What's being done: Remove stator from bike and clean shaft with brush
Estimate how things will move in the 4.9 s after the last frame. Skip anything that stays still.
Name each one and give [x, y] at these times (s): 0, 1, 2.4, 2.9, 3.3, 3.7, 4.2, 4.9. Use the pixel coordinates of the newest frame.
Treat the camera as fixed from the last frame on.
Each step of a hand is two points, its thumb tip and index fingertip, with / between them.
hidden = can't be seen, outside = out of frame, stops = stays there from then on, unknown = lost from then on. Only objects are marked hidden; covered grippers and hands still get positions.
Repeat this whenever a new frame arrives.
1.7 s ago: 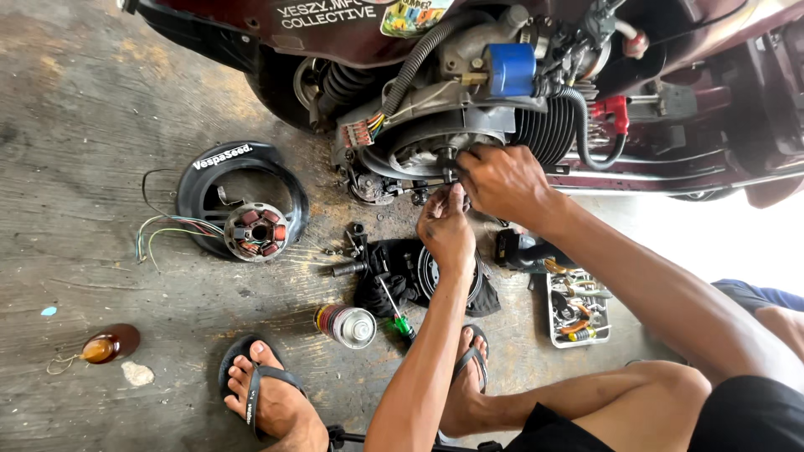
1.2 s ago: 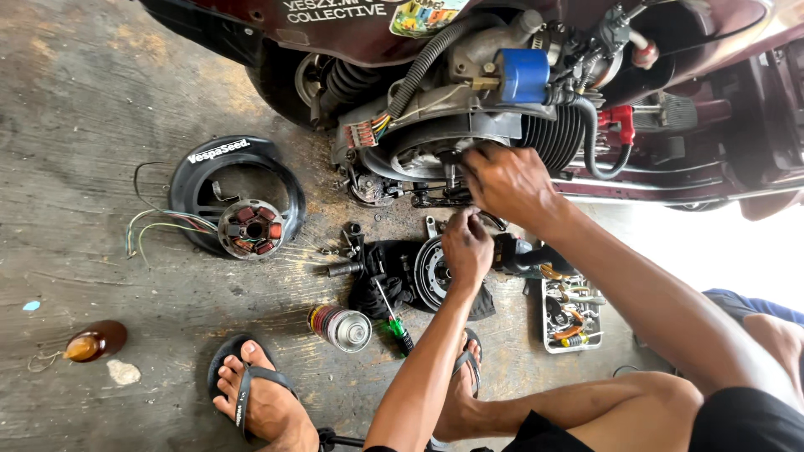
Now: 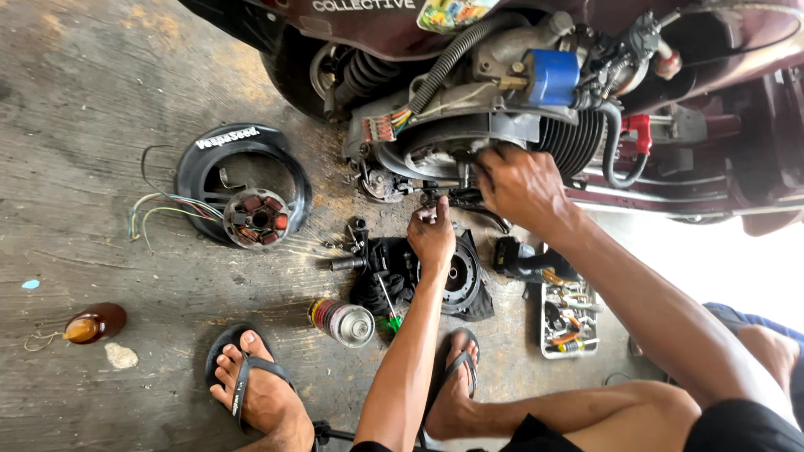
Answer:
flat metal file: [475, 163] [490, 185] [578, 223] [582, 220] [570, 214] [562, 220] [582, 218] [484, 167]
left hand: [450, 198]/[439, 209] [457, 165]/[477, 192] [463, 174]/[476, 187] [459, 172]/[474, 186] [462, 173]/[476, 188] [466, 172]/[467, 203] [476, 180]/[484, 185] [460, 190]/[472, 191]
right hand: [479, 175]/[487, 167] [497, 176]/[497, 187] [562, 227]/[561, 244] [593, 216]/[568, 235] [567, 214]/[566, 242] [557, 214]/[555, 236] [575, 206]/[580, 226] [500, 184]/[493, 179]

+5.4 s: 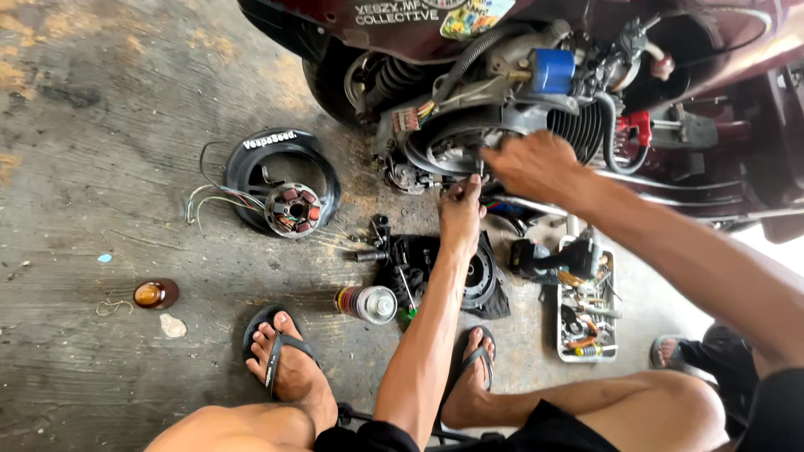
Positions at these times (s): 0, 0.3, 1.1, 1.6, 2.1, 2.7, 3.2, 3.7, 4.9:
left hand: [476, 176]/[484, 183] [472, 180]/[480, 185] [477, 181]/[478, 185] [477, 183]/[483, 191] [484, 200]/[479, 191] [478, 179]/[482, 182] [473, 184]/[472, 182] [475, 178]/[474, 178] [480, 166]/[476, 169]
right hand: [505, 170]/[497, 164] [492, 174]/[488, 167] [462, 161]/[474, 166] [449, 159]/[461, 164] [456, 164]/[466, 170] [474, 159]/[483, 165] [493, 167]/[502, 173] [499, 174]/[495, 168] [495, 163]/[495, 161]

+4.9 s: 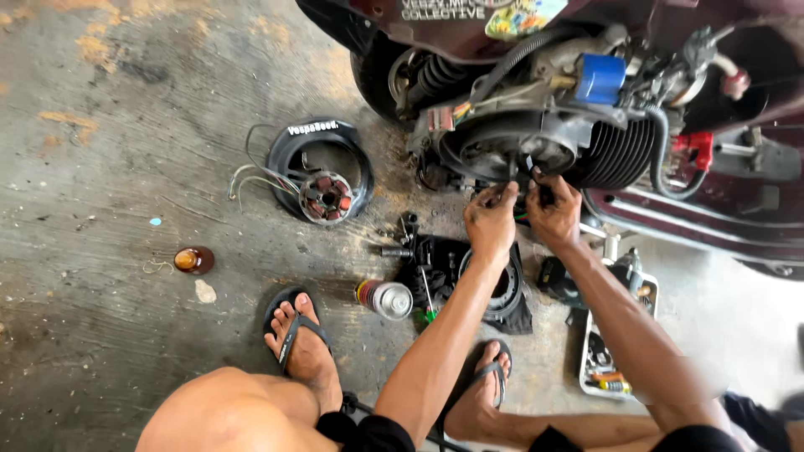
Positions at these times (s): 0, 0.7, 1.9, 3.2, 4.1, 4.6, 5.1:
flat metal file: [534, 176] [533, 189] [521, 187] [527, 192] [534, 199] [532, 190] [541, 193]
left hand: [516, 184]/[512, 187] [518, 187]/[511, 193] [528, 191]/[519, 193] [515, 190]/[503, 186] [466, 206]/[483, 201] [478, 211]/[479, 212] [481, 207]/[477, 211]
right hand: [533, 183]/[532, 181] [527, 190]/[527, 187] [513, 185]/[515, 183] [522, 185]/[522, 188] [531, 201]/[530, 203] [533, 213]/[532, 208] [540, 205]/[540, 206]

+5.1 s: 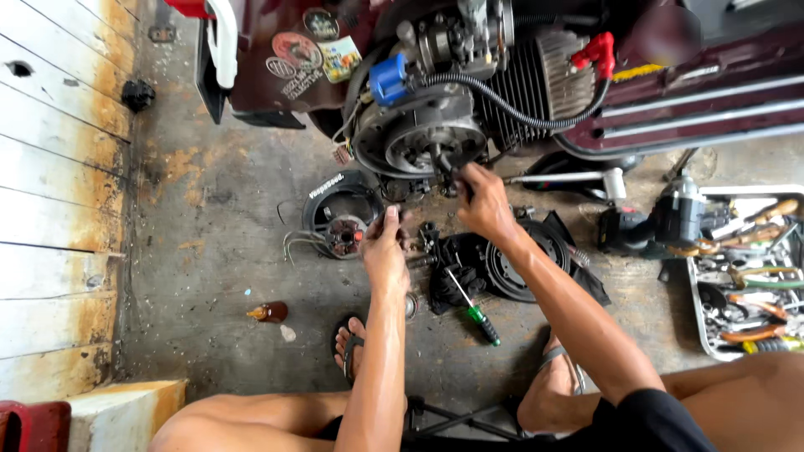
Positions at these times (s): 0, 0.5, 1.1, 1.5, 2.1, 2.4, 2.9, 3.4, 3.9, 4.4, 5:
flat metal file: [452, 173] [452, 171] [454, 172] [453, 168] [470, 199] [448, 181] [440, 185] [438, 183] [434, 180] [439, 190] [450, 176]
left hand: [395, 209]/[399, 212] [348, 193]/[355, 190] [368, 228]/[372, 213] [399, 245]/[395, 236] [404, 232]/[410, 229] [444, 179]/[435, 169] [443, 174]/[441, 172] [449, 172]/[447, 170] [448, 170]/[446, 167] [444, 177]/[444, 170] [440, 178]/[442, 177]
right hand: [458, 184]/[455, 185] [457, 178]/[455, 180] [461, 185]/[455, 183] [460, 171]/[454, 172] [464, 196]/[464, 197] [452, 181]/[450, 186] [444, 185]/[444, 192] [442, 185]/[441, 188] [436, 179]/[432, 182] [440, 194]/[439, 197] [453, 174]/[452, 183]

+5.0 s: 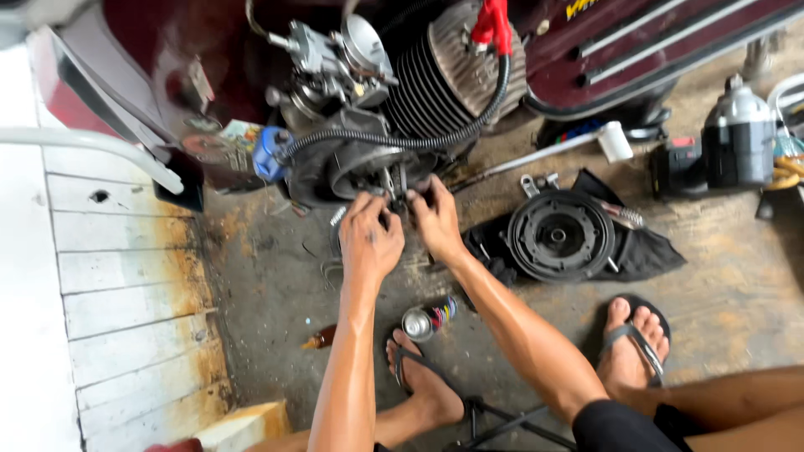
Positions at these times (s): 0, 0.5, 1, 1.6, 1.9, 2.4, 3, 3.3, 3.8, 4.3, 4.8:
flat metal file: [407, 193] [410, 200] [421, 193] [427, 183] [425, 187] [419, 185] [429, 193] [419, 204] [413, 202] [406, 213] [405, 206]
left hand: [385, 209]/[391, 203] [369, 229]/[380, 215] [259, 295]/[262, 273] [262, 310]/[270, 288] [266, 310]/[274, 290] [293, 296]/[298, 285] [287, 296]/[292, 290] [286, 305]/[290, 300] [294, 300]/[296, 292] stops
right hand: [411, 190]/[412, 200] [416, 200]/[418, 206] [428, 202]/[426, 201] [451, 198]/[433, 194] [452, 208]/[437, 193] [446, 205]/[428, 194] [433, 209]/[436, 203] [417, 212]/[417, 208] [409, 198]/[412, 203] [403, 210]/[400, 211] [399, 204]/[406, 205]

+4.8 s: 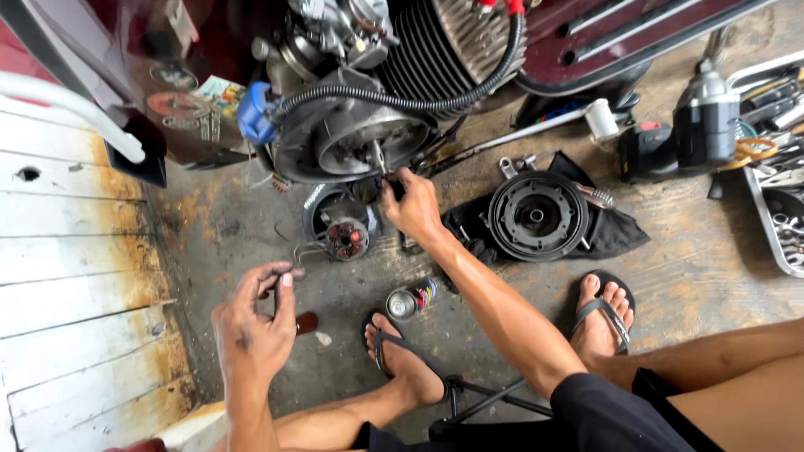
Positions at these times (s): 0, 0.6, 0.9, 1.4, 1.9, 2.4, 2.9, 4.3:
flat metal file: [391, 186] [399, 193] [403, 185] [440, 233] [462, 243] [399, 202] [386, 180] [387, 182]
left hand: [285, 279]/[288, 269] [275, 285]/[279, 275] [284, 285]/[290, 279] [324, 273]/[332, 268] [331, 293]/[336, 288] [239, 325]/[246, 320] [208, 354]/[216, 348] [198, 354]/[207, 350]
right hand: [385, 183]/[391, 184] [392, 194]/[396, 193] [399, 189]/[404, 191] [449, 246]/[444, 231] [469, 253]/[470, 246] [413, 210]/[408, 199] [408, 190]/[389, 184] [401, 201]/[394, 192]

